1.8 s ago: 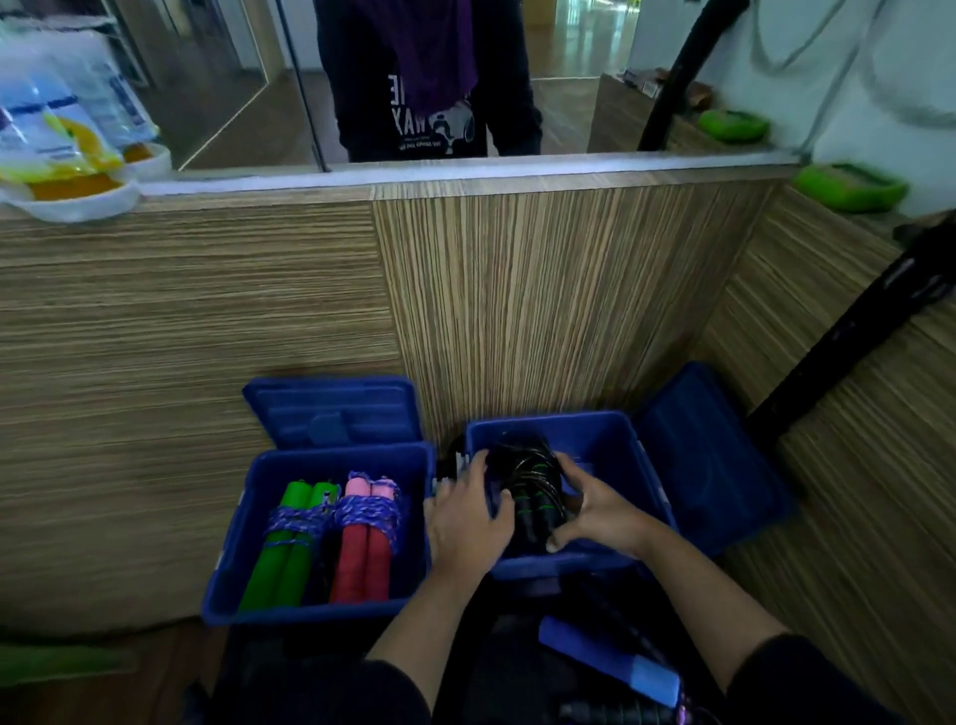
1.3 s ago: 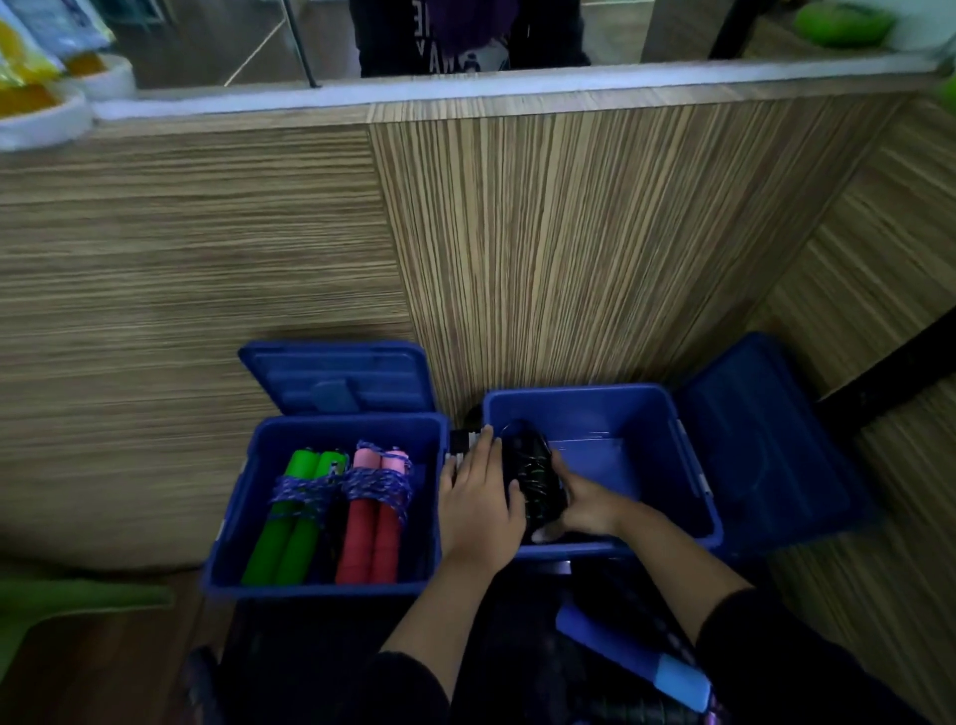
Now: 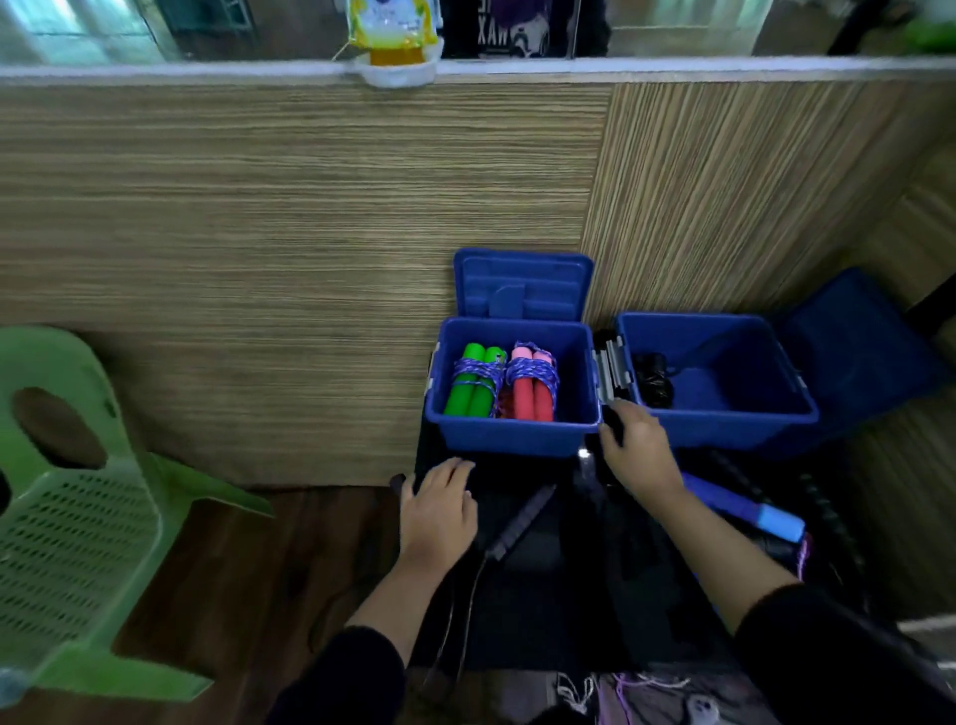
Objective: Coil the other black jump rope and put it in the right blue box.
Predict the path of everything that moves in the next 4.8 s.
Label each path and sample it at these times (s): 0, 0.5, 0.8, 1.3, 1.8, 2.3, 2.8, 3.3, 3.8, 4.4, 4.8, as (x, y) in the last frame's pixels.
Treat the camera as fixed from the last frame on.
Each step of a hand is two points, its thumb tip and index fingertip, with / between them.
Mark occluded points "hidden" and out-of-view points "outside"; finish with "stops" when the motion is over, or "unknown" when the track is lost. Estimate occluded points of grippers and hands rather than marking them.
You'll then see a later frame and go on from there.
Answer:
black jump rope with dark foam handles: (490, 550) (463, 545) (476, 545) (482, 535) (503, 557) (487, 571) (464, 441) (411, 410) (266, 360) (502, 473) (480, 414)
left hand: (465, 499)/(472, 473) (432, 528)/(427, 496) (454, 542)/(443, 506) (486, 563)/(478, 515) (494, 560)/(487, 517) (495, 593)/(504, 539) (481, 461)/(491, 424) (428, 379)/(417, 341) (303, 331)/(294, 294) (502, 497)/(509, 423) (467, 418)/(466, 373)
right hand: (609, 430)/(613, 411) (496, 523)/(516, 500) (502, 537)/(519, 499) (485, 583)/(496, 514) (516, 591)/(516, 525) (539, 553)/(527, 533) (510, 451)/(509, 431) (443, 486)/(434, 526) (517, 483)/(533, 506) (529, 386)/(526, 406) (484, 431)/(478, 452)

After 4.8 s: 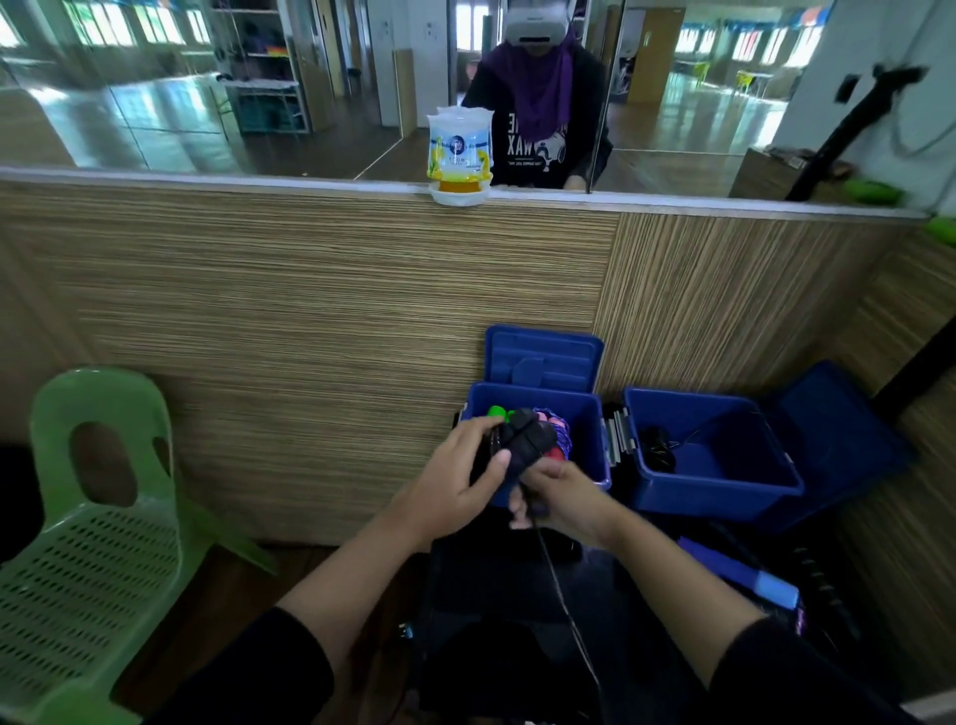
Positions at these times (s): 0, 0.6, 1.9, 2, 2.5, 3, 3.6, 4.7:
black jump rope with dark foam handles: (517, 448) (489, 481) (421, 440) (430, 456) (508, 500) (514, 472) (436, 478) (432, 438)
left hand: (507, 451)/(503, 420) (489, 489)/(479, 456) (431, 419)/(417, 422) (441, 440)/(425, 440) (496, 509)/(491, 480) (506, 484)/(501, 457) (447, 484)/(430, 465) (442, 434)/(420, 412)
right hand: (514, 470)/(509, 486) (511, 467)/(506, 471) (490, 528)/(493, 530) (479, 526)/(483, 531) (504, 466)/(496, 466) (512, 462)/(499, 469) (477, 512)/(476, 524) (467, 516)/(458, 520)

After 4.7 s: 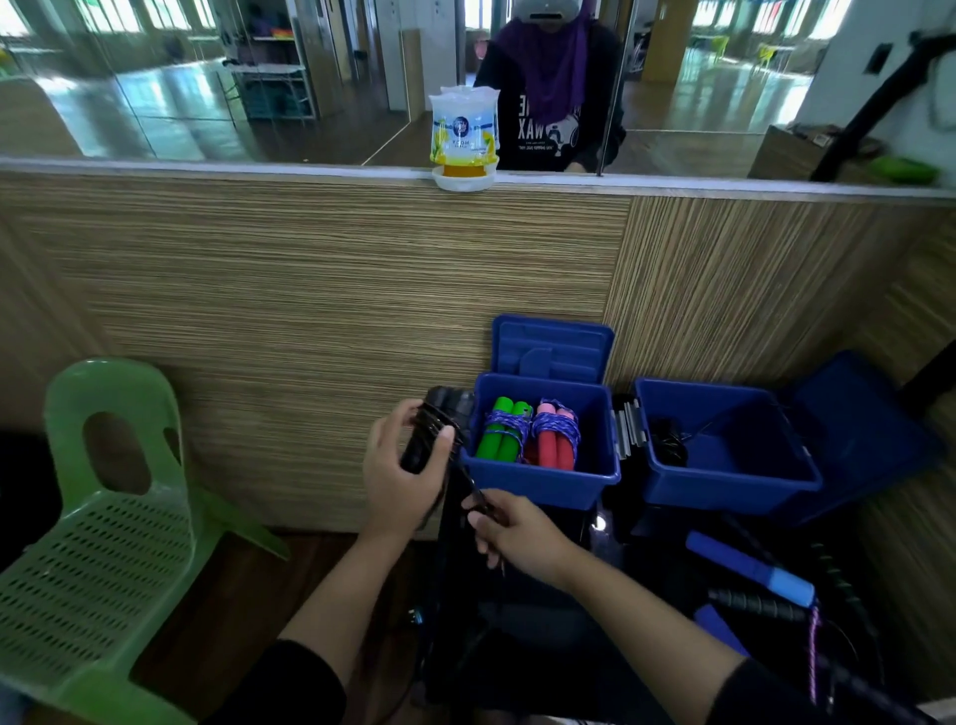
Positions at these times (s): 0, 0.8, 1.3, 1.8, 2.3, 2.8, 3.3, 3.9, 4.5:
black jump rope with dark foam handles: (435, 433) (505, 515) (452, 445) (449, 480) (484, 492) (491, 495) (500, 503) (503, 505) (510, 499)
left hand: (444, 430)/(422, 406) (515, 538)/(501, 474) (460, 450)/(449, 417) (470, 493)/(447, 456) (504, 500)/(487, 477) (490, 492)/(481, 461) (497, 496)/(499, 466) (491, 495)/(504, 461) (495, 491)/(511, 456)
right hand: (472, 512)/(463, 516) (500, 479)/(500, 464) (493, 509)/(482, 503) (475, 489)/(475, 482) (495, 460)/(496, 459) (508, 466)/(502, 467) (513, 462)/(514, 473) (521, 467)/(509, 472) (527, 460)/(517, 457)

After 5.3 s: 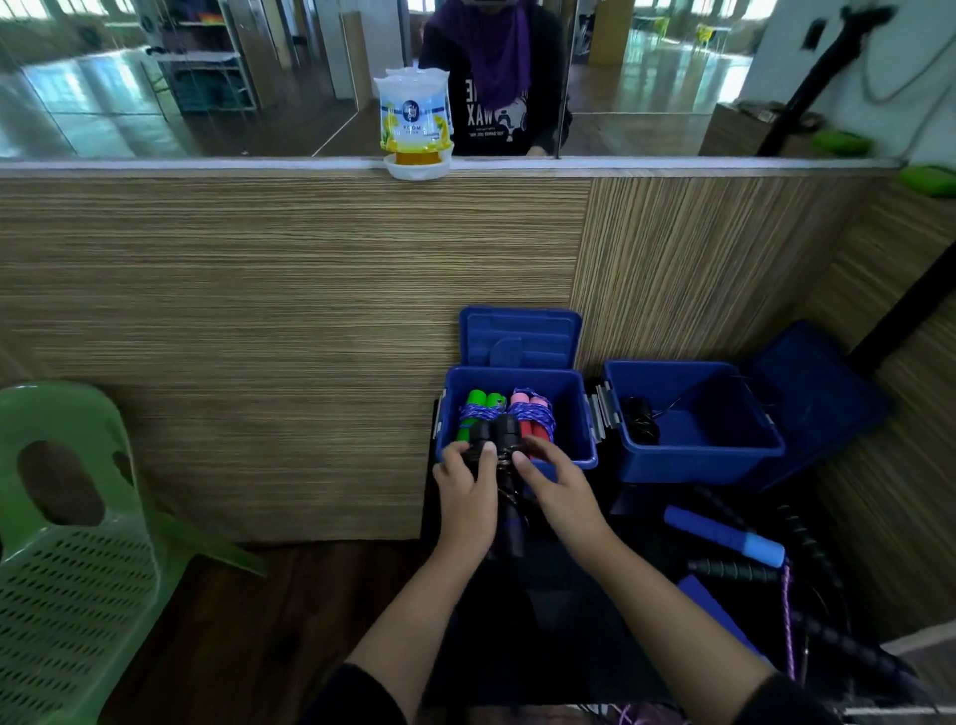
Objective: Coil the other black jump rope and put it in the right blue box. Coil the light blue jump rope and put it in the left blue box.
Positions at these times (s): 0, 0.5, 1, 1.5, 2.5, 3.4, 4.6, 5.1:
black jump rope with dark foam handles: (500, 463) (608, 443) (721, 398) (744, 399) (717, 398) (680, 424) stops
light blue jump rope with pink cord: (726, 568) (726, 568) (726, 568) (726, 568) (726, 568) (726, 568) (731, 594) (719, 604)
left hand: (488, 447)/(476, 445) (585, 444)/(575, 416) (689, 409)/(698, 379) (698, 394)/(706, 375) (622, 403)/(636, 400) (642, 410)/(636, 389) (722, 575)/(730, 550) (715, 620)/(731, 609)
right hand: (510, 456)/(515, 437) (593, 449)/(618, 416) (715, 404)/(733, 381) (745, 394)/(769, 376) (711, 395)/(719, 374) (673, 417)/(692, 395) (757, 554)/(758, 534) (758, 560)/(748, 525)

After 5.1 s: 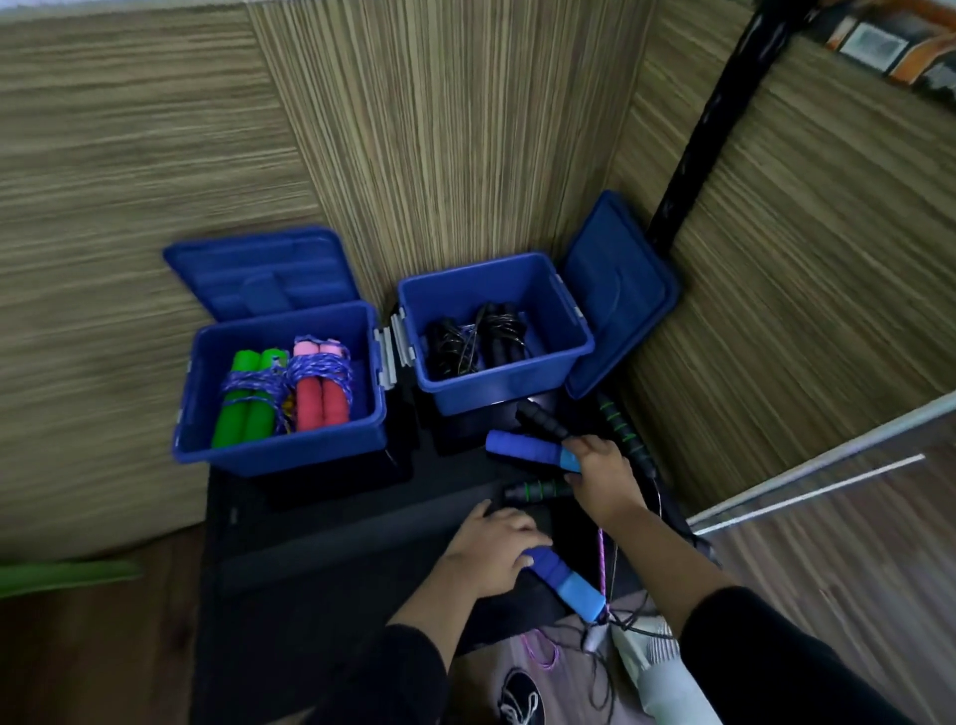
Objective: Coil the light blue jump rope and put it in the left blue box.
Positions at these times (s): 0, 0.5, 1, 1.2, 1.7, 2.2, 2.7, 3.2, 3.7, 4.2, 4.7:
light blue jump rope with pink cord: (548, 519) (522, 516) (386, 581) (373, 591) (390, 593) (391, 597) (367, 494) (282, 456) (239, 434) (113, 403) (54, 450)
left hand: (528, 549)/(548, 530) (468, 582)/(481, 557) (380, 618)/(380, 586) (381, 590)/(392, 553) (390, 603)/(401, 533) (404, 619)/(416, 548) (416, 514)/(431, 467) (381, 468)/(382, 408) (352, 429)/(330, 375) (261, 353)/(211, 299) (225, 444)/(242, 389)
right hand: (573, 473)/(566, 437) (584, 479)/(576, 447) (458, 556)/(448, 529) (439, 569)/(431, 536) (477, 595)/(447, 527) (476, 567)/(466, 561) (452, 425)/(447, 414) (382, 357)/(374, 361) (372, 365)/(361, 399) (311, 451)/(322, 496) (388, 410)/(391, 422)

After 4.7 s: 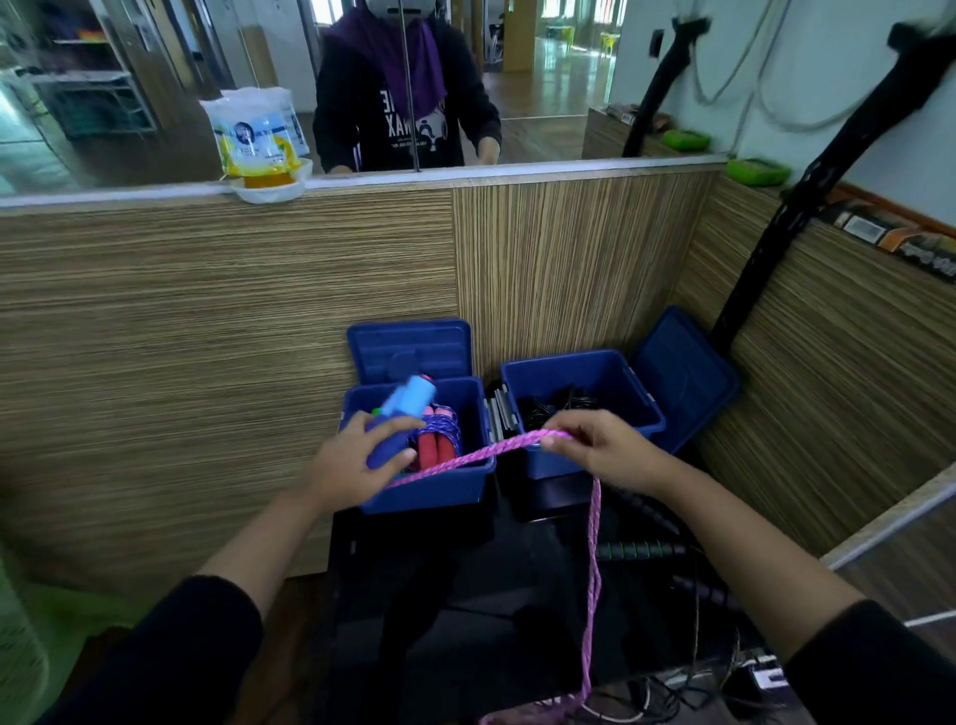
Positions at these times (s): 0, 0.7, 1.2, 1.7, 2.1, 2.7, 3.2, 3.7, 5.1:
light blue jump rope with pink cord: (394, 423) (523, 489) (382, 425) (491, 491) (380, 394) (461, 512) (345, 405) (466, 521) (447, 498)
left hand: (420, 456)/(425, 422) (519, 537)/(514, 466) (399, 447)/(375, 407) (486, 538)/(484, 440) (396, 418)/(367, 372) (446, 555)/(453, 479) (359, 428)/(329, 374) (460, 563)/(457, 480) (462, 532)/(454, 457)
right hand: (541, 439)/(540, 449) (494, 443)/(489, 447) (459, 491)/(468, 505) (488, 435)/(480, 436) (463, 453)/(459, 476) (463, 459)/(460, 460) (435, 518)/(445, 526) (444, 455)/(451, 458) (462, 461)/(460, 436)

